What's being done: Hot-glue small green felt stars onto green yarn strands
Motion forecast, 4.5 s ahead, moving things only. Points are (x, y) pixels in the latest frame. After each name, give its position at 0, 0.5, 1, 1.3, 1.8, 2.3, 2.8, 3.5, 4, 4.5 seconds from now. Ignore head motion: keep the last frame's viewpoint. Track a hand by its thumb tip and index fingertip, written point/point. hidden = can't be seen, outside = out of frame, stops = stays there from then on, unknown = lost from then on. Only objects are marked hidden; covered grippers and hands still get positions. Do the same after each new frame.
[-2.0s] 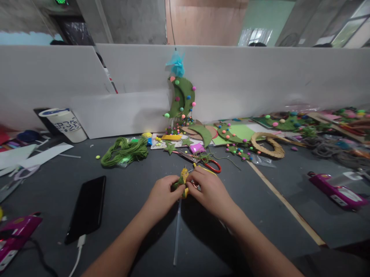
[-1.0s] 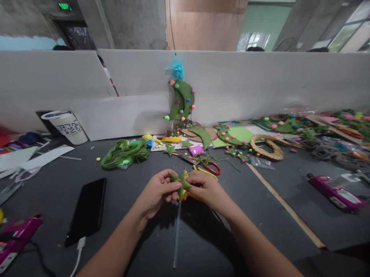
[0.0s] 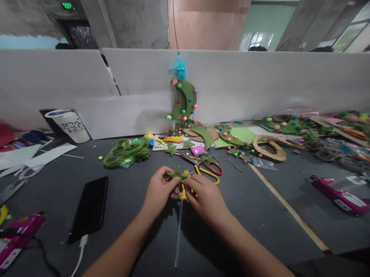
small green felt star: (178, 177) (184, 182) (182, 184) (179, 178) (180, 177) (184, 187) (187, 180) (188, 184) (181, 182) (183, 178)
left hand: (181, 177)/(175, 177) (184, 182)/(180, 180) (184, 188)/(183, 187) (182, 181)/(178, 181) (181, 178)/(177, 176) (185, 188)/(184, 180) (178, 172)/(188, 176) (186, 184)/(186, 178) (192, 190)/(187, 176) (189, 185)/(187, 166)
right hand: (187, 186)/(183, 190) (188, 184)/(185, 188) (193, 182)/(191, 186) (188, 185)/(184, 189) (187, 185)/(185, 192) (192, 185)/(189, 187) (196, 175)/(195, 179) (196, 183)/(194, 187) (189, 187)/(188, 190) (190, 180)/(186, 183)

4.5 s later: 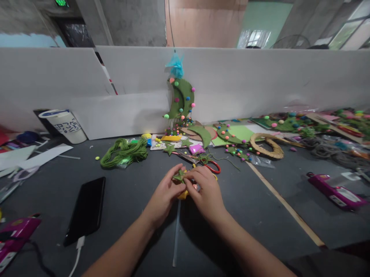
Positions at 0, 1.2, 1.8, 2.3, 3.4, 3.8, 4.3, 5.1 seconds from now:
small green felt star: (180, 177) (182, 183) (181, 178) (171, 170) (171, 179) stops
yellow hot glue gun: (184, 192) (184, 192) (184, 192) (184, 192) (193, 191) (198, 190) stops
left hand: (187, 184)/(184, 165) (183, 183)/(182, 184) (181, 178)/(178, 180) (170, 168)/(165, 169) (170, 178)/(167, 179) (173, 180)/(171, 180) stops
right hand: (187, 180)/(183, 182) (189, 181)/(189, 186) (185, 181)/(186, 186) (202, 175)/(207, 185) unknown

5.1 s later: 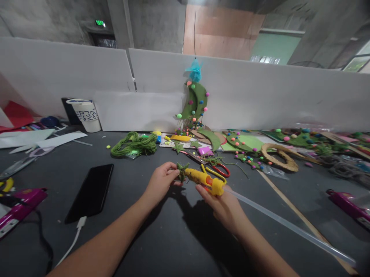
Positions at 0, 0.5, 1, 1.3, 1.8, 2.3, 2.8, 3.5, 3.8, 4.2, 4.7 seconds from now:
small green felt star: (182, 171) (183, 172) (177, 167) (182, 169) (190, 178) (191, 181) (191, 184) (192, 184) (192, 184) (193, 184) (194, 189)
yellow hot glue gun: (208, 182) (210, 182) (207, 182) (201, 190) stops
left hand: (182, 171)/(180, 171) (183, 171)/(180, 172) (176, 166)/(173, 168) (181, 168)/(177, 170) (192, 178)/(188, 179) (193, 180)/(190, 181) (193, 182)/(192, 184) stops
right hand: (198, 187)/(196, 189) (200, 184)/(198, 188) (205, 188)/(207, 188) (208, 195)/(204, 187) (193, 181)/(192, 183) (198, 178)/(196, 182) (198, 179)/(197, 183) (198, 180)/(197, 185) (198, 180)/(198, 184) (200, 180)/(199, 178) (199, 184)/(198, 185)

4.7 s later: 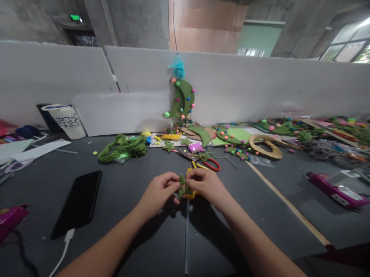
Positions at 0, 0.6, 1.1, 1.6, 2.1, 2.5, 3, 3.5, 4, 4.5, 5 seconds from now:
small green felt star: (183, 188) (180, 190) (177, 188) (179, 186) (183, 173) (182, 178) (177, 179) (178, 178) (179, 182) stops
left hand: (183, 183)/(183, 185) (180, 186)/(179, 187) (177, 187)/(178, 188) (169, 175)/(171, 176) (166, 161)/(166, 168) (183, 179)/(182, 175) (181, 181)/(178, 179) (182, 180)/(180, 178) (180, 175)/(177, 180) (178, 172)/(177, 180) (181, 174)/(177, 182)
right hand: (188, 182)/(187, 183) (187, 186)/(186, 186) (185, 186)/(183, 186) (188, 183)/(186, 183) (193, 170)/(192, 171) (188, 177)/(187, 178) (184, 181)/(184, 180) stops

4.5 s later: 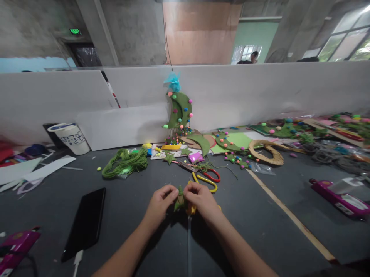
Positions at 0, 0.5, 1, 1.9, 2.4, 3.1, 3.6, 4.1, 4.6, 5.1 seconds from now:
right hand: (186, 196)/(185, 196) (185, 197)/(184, 198) (185, 197)/(184, 197) (184, 197)/(183, 197) (185, 195)/(184, 196) (184, 196)/(184, 196) (183, 197)/(183, 197) (179, 192)/(180, 195) stops

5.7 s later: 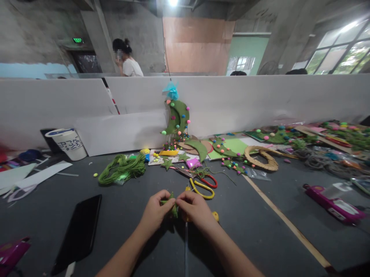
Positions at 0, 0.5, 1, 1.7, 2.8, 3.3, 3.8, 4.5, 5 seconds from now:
small green felt star: (173, 205) (175, 204) (175, 203) (181, 209) (180, 206) (175, 198) (175, 205) (168, 201) (167, 211)
left hand: (177, 199)/(170, 205) (177, 198)/(172, 204) (172, 193)/(172, 201) (171, 193)/(169, 198) (179, 204)/(177, 203) (175, 197)/(171, 196) (176, 202)/(173, 200) (169, 196)/(167, 192) (165, 203)/(164, 204)
right hand: (177, 201)/(179, 204) (179, 198)/(181, 201) (180, 196)/(182, 200) (185, 201)/(188, 206) (193, 197)/(189, 201) (205, 181)/(211, 194) (212, 176)/(211, 174) (212, 188)/(205, 185) (201, 173)/(197, 172)

